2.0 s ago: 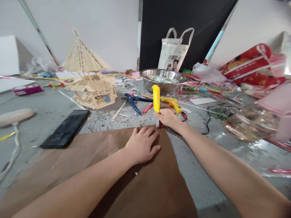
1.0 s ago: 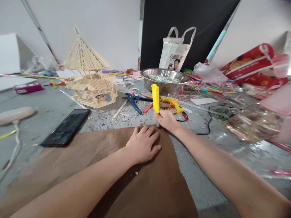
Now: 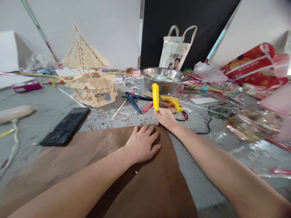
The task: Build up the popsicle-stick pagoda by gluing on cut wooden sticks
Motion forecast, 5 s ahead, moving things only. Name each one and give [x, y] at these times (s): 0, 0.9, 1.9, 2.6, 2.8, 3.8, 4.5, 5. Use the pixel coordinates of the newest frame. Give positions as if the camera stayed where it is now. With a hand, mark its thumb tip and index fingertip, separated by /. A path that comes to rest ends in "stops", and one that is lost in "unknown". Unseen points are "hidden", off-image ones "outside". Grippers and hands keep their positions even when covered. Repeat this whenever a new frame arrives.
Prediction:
yellow utility knife: [156, 101] [156, 100] [158, 100] [154, 101] [153, 101] [167, 93] [194, 117] [180, 128]
right hand: [154, 110]/[158, 118] [154, 109]/[156, 116] [155, 111]/[160, 119] [153, 110]/[157, 118] [152, 110]/[156, 118] [158, 104]/[161, 113] [183, 124]/[186, 138] [178, 132]/[186, 145]

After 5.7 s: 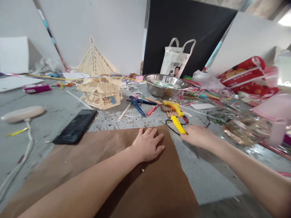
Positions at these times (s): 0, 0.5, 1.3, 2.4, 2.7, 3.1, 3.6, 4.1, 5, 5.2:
yellow utility knife: [179, 127] [176, 118] [170, 103] [165, 105] [164, 105] [163, 105] [162, 105] stops

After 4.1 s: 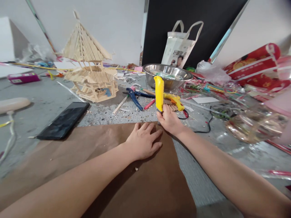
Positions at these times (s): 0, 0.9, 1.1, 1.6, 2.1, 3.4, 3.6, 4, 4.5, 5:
yellow utility knife: [160, 97] [160, 96] [160, 96] [184, 95] [183, 104] [183, 103] [182, 102] [187, 104] [186, 108] [185, 108]
left hand: [163, 143]/[162, 132] [163, 143]/[162, 133] [162, 144]/[162, 133] [163, 143]/[163, 132] [163, 143]/[163, 132] [165, 139]/[163, 131] [163, 137]/[163, 129] [162, 138]/[165, 127] stops
right hand: [158, 112]/[159, 111] [158, 111]/[159, 109] [158, 111]/[159, 109] [166, 109]/[169, 110] [168, 109]/[171, 116] [175, 108]/[177, 116] [173, 109]/[175, 114] [173, 111]/[174, 114] [169, 112]/[169, 115] [168, 113]/[168, 115]

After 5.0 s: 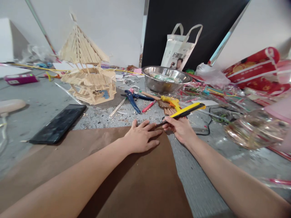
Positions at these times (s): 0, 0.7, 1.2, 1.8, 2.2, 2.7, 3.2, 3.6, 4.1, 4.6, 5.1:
yellow utility knife: [183, 113] [184, 112] [185, 112] [186, 113] [188, 112] [189, 112] [190, 112] [191, 110] [196, 106] [155, 107] [154, 108]
left hand: [159, 142]/[163, 132] [160, 143]/[163, 132] [160, 142]/[163, 132] [160, 142]/[163, 132] [160, 142]/[162, 132] [160, 142]/[163, 132] [160, 142]/[162, 133] [160, 142]/[162, 132] [159, 141]/[162, 132] [155, 139]/[156, 136] [155, 140]/[156, 136]
right hand: [166, 117]/[165, 119] [164, 118]/[165, 122] [165, 118]/[165, 122] [165, 118]/[166, 122] [167, 118]/[168, 122] [168, 118]/[169, 121] [170, 118]/[172, 120] [170, 117]/[172, 120] [175, 114]/[178, 120] [162, 116]/[163, 111] [160, 127]/[156, 125]

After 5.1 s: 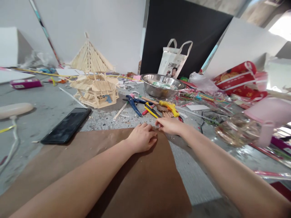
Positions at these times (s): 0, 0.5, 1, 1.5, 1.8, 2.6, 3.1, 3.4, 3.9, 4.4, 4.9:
small cut wooden stick piece: [155, 127] [157, 128] [156, 128] [155, 127] [152, 125] [140, 113] [133, 112] [141, 117] [142, 121] hidden hidden
left hand: [156, 139]/[156, 136] [157, 139]/[156, 136] [157, 140]/[157, 137] [153, 130]/[153, 129] [152, 126]/[151, 128] [140, 115]/[140, 117] [133, 112]/[132, 114] [139, 116]/[139, 119] [141, 122]/[142, 124] [140, 126]/[144, 126] [142, 127]/[144, 125]
right hand: [160, 129]/[156, 127] [160, 129]/[158, 128] [159, 128]/[158, 128] [159, 124]/[156, 123] [155, 125]/[151, 114] [146, 133]/[142, 127] [142, 139]/[136, 128] [153, 121]/[149, 120] [144, 134]/[141, 126] [145, 134]/[142, 126] [156, 115]/[157, 112]

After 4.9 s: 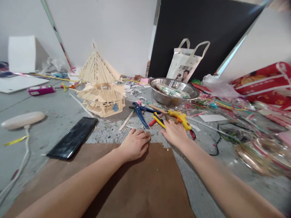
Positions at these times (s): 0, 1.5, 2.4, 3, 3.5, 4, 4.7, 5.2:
yellow utility knife: [161, 122] [179, 131] [175, 136] [173, 140] [173, 140] [172, 140] [171, 144] [169, 147]
left hand: [148, 144]/[151, 141] [151, 146]/[151, 135] stops
right hand: [164, 129]/[165, 124] [160, 126]/[159, 125] [157, 130]/[156, 129] [157, 132]/[156, 132] [158, 131]/[156, 131] [157, 131]/[156, 131] [156, 134]/[154, 133] [155, 135]/[154, 135]

